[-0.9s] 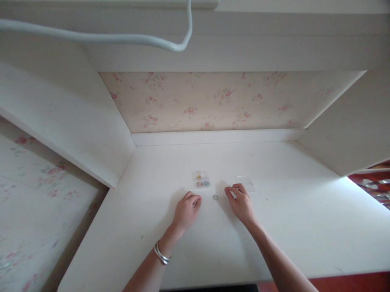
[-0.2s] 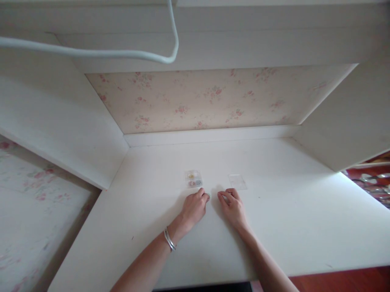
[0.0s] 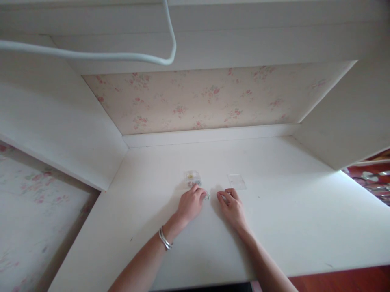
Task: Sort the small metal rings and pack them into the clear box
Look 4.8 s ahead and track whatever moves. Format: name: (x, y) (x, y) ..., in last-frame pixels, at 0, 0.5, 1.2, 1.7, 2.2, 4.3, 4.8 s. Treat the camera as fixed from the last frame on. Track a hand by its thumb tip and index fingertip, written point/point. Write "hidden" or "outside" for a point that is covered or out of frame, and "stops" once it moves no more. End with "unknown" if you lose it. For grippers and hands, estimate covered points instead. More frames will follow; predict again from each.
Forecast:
clear plastic box: (193, 178) (193, 178) (193, 178) (193, 178) (193, 178) (193, 179) (194, 189)
left hand: (204, 194)/(206, 196) (195, 173)/(196, 175) (182, 194)/(184, 195) (181, 196)/(184, 198) (190, 201)/(194, 203) (188, 182)/(186, 175) (191, 193)/(190, 185)
right hand: (220, 194)/(217, 195) (219, 196)/(216, 196) (207, 196)/(204, 196) (198, 175)/(196, 175) (216, 186)/(214, 186) (233, 186)/(236, 178) (245, 183)/(242, 182)

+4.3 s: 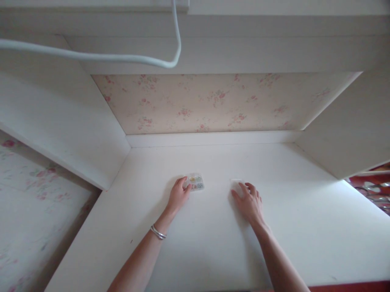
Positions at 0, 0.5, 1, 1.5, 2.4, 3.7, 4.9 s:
clear plastic box: (195, 182) (196, 192) (199, 204) (197, 205) (197, 202) (198, 204) (200, 206)
clear plastic lid: (238, 187) (239, 184) (207, 200) (199, 203) (197, 201) (197, 202) (198, 204)
left hand: (190, 184)/(188, 178) (193, 197)/(192, 188) (191, 214)/(188, 196) (198, 218)/(195, 192) (197, 213)/(193, 191) (197, 215)/(193, 192) (192, 195)/(195, 198)
right hand: (235, 191)/(238, 183) (247, 189)/(244, 187) (215, 192)/(213, 195) (205, 192)/(203, 196) (208, 198)/(205, 193) (205, 209)/(205, 194) (203, 207)/(202, 196)

